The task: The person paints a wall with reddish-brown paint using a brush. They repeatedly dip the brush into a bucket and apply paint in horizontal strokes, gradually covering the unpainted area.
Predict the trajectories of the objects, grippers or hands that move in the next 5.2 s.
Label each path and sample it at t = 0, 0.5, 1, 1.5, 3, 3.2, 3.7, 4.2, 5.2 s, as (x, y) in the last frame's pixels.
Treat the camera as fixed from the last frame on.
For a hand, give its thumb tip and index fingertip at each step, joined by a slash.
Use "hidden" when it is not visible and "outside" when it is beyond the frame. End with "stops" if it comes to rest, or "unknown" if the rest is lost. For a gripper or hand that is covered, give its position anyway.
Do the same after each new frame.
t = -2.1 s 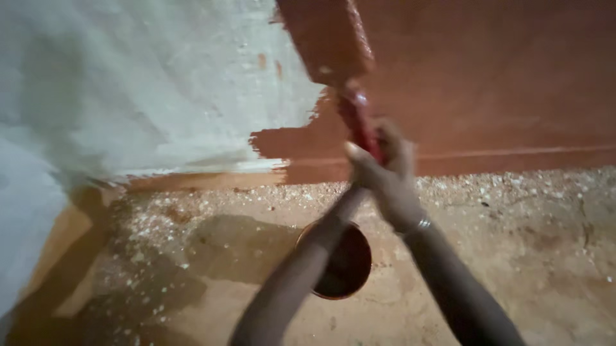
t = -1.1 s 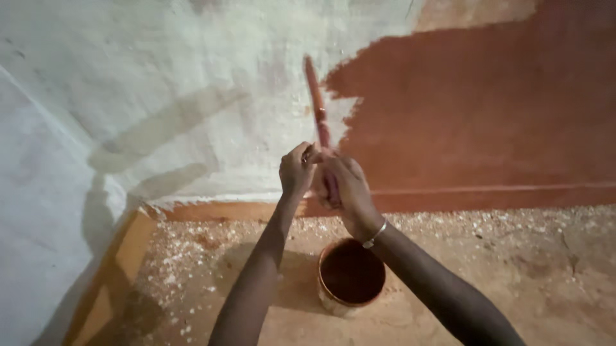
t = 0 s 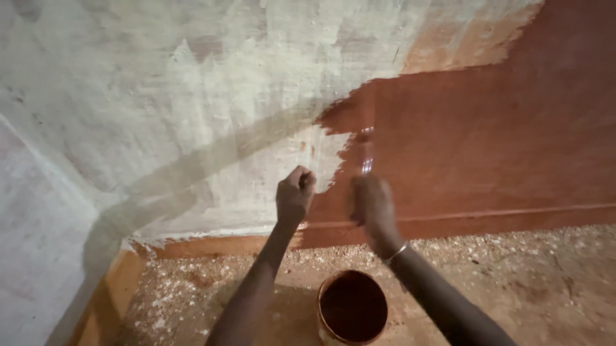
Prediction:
paintbrush with red handle: (367, 149) (403, 145) (401, 143) (331, 145) (407, 140) (360, 136) (413, 139) (374, 137) (331, 141)
left hand: (311, 175)/(309, 186) (308, 179)/(307, 185) (313, 182)/(311, 189) (318, 181)/(316, 188) (308, 177)/(308, 182) (316, 177)/(316, 184) (314, 173)/(314, 175) (316, 179)/(316, 181) (325, 182)/(328, 181)
right hand: (359, 171)/(350, 192) (389, 169)/(377, 189) (392, 167)/(386, 186) (347, 178)/(353, 202) (397, 157)/(391, 178) (362, 167)/(358, 185) (402, 162)/(398, 183) (369, 164)/(364, 185) (335, 169)/(337, 195)

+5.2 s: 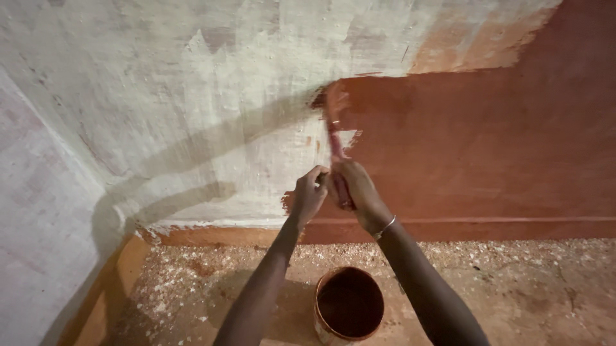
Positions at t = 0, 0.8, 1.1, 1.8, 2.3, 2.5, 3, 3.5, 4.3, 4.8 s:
paintbrush with red handle: (334, 132) (315, 144) (419, 130) (439, 133) (367, 128) (414, 128) (366, 128) (312, 140) (375, 123) (307, 144)
left hand: (327, 174)/(330, 174) (329, 178)/(328, 180) (326, 176)/(327, 180) (330, 180)/(332, 182) (334, 181)/(336, 185) (333, 182)/(334, 184) (326, 182)/(327, 183) (327, 189)/(331, 182) (330, 183)/(332, 186) (336, 190)/(336, 193)
right hand: (338, 160)/(338, 186) (340, 172)/(343, 190) (409, 149)/(399, 169) (416, 147)/(404, 168) (374, 151)/(367, 172) (390, 146)/(377, 168) (364, 146)/(361, 168) (333, 160)/(339, 182) (371, 143)/(367, 165) (331, 161)/(335, 183)

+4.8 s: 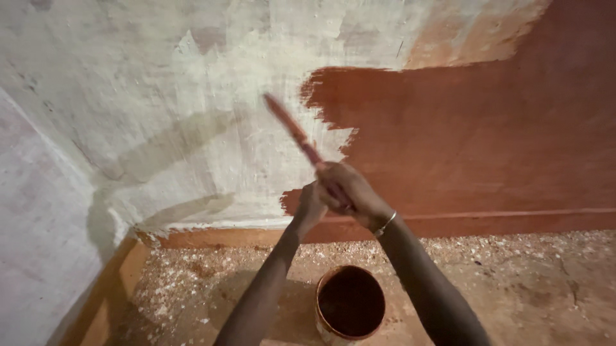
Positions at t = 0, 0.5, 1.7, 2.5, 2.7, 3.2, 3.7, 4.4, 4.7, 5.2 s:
paintbrush with red handle: (304, 143) (308, 134) (300, 128) (341, 120) (402, 120) (417, 118) (306, 157) (308, 150) (361, 135) (369, 138)
left hand: (335, 188)/(335, 191) (330, 185)/(332, 186) (322, 170)/(329, 171) (335, 189)/(336, 185) (334, 185)/(335, 186) (335, 187)/(336, 190) (339, 207)/(338, 191) (319, 193)/(318, 196) stops
right hand: (329, 160)/(333, 182) (327, 160)/(331, 183) (313, 157)/(317, 179) (345, 146)/(346, 171) (376, 143)/(368, 165) (405, 142)/(399, 159) (327, 178)/(332, 194) (329, 172)/(332, 190) (347, 161)/(343, 183) (361, 162)/(363, 179)

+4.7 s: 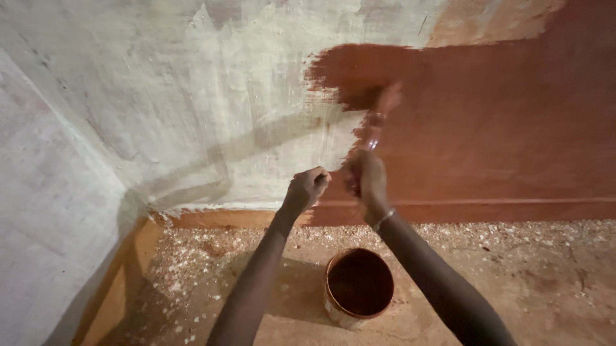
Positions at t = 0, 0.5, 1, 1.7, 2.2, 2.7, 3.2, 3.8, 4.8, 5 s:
paintbrush with red handle: (376, 122) (384, 125) (392, 220) (372, 274) (370, 270) (371, 272) (382, 263) (334, 168) (393, 146) (292, 145)
left hand: (328, 179)/(328, 182) (327, 178)/(326, 183) (306, 242)/(304, 240) (331, 259)/(325, 262) (323, 267)/(322, 263) (323, 267)/(321, 264) (287, 245)/(286, 244) (296, 218)/(300, 208) (303, 187)/(304, 186) (306, 192)/(307, 188)
right hand: (360, 149)/(356, 171) (375, 149)/(377, 167) (409, 233)/(418, 226) (380, 273)/(391, 276) (375, 271)/(381, 273) (377, 277)/(385, 274) (400, 261)/(403, 253) (361, 187)/(350, 196) (378, 177)/(372, 181) (308, 180)/(302, 181)

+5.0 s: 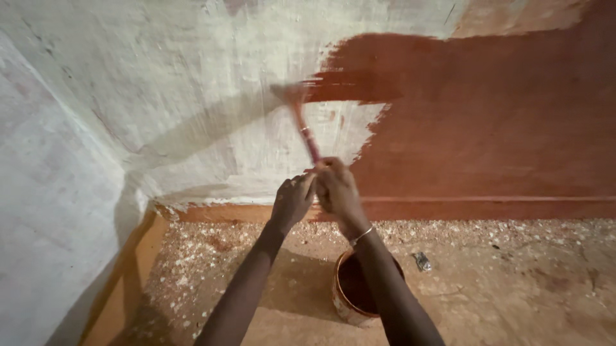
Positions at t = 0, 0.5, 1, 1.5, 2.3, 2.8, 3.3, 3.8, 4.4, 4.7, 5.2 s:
paintbrush with red handle: (304, 130) (362, 119) (399, 114) (373, 103) (329, 109) (375, 127) (437, 137) (410, 122) (362, 107) (336, 102) (414, 111)
left hand: (314, 180)/(314, 175) (317, 181)/(316, 181) (322, 175)/(321, 176) (321, 178)/(321, 180) (322, 177)/(322, 174) (324, 177)/(324, 178) (327, 177)/(326, 180) (331, 178)/(331, 181) (329, 177)/(329, 180) (328, 179)/(327, 180) (336, 177)/(336, 180)
right hand: (320, 166)/(313, 167) (350, 161)/(345, 160) (377, 148)/(373, 153) (360, 141)/(352, 145) (334, 153)/(331, 150) (361, 164)/(361, 160) (428, 158)/(417, 165) (407, 157)/(400, 166) (371, 141)/(353, 144) (344, 137)/(336, 143) (389, 148)/(384, 148)

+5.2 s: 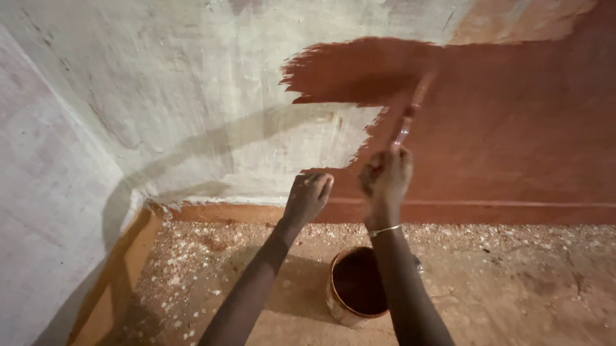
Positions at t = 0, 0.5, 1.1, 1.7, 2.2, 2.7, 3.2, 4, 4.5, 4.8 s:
paintbrush with red handle: (409, 112) (428, 113) (455, 141) (399, 143) (313, 154) (369, 142) (486, 134) (428, 102) (408, 117) (308, 104)
left hand: (331, 177)/(331, 180) (334, 183)/(333, 184) (337, 183)/(336, 185) (336, 186)/(334, 187) (336, 188)/(337, 186) (343, 188)/(342, 188) (344, 176)/(343, 175) (333, 171)/(335, 167) (325, 168)/(325, 163) (323, 173)/(321, 173)
right hand: (384, 149)/(380, 149) (428, 146)/(422, 153) (441, 165)/(436, 174) (389, 179)/(397, 166) (345, 184)/(342, 169) (372, 180)/(369, 173) (468, 148)/(461, 158) (418, 128)/(410, 145) (393, 149)/(389, 148) (310, 147)/(309, 142)

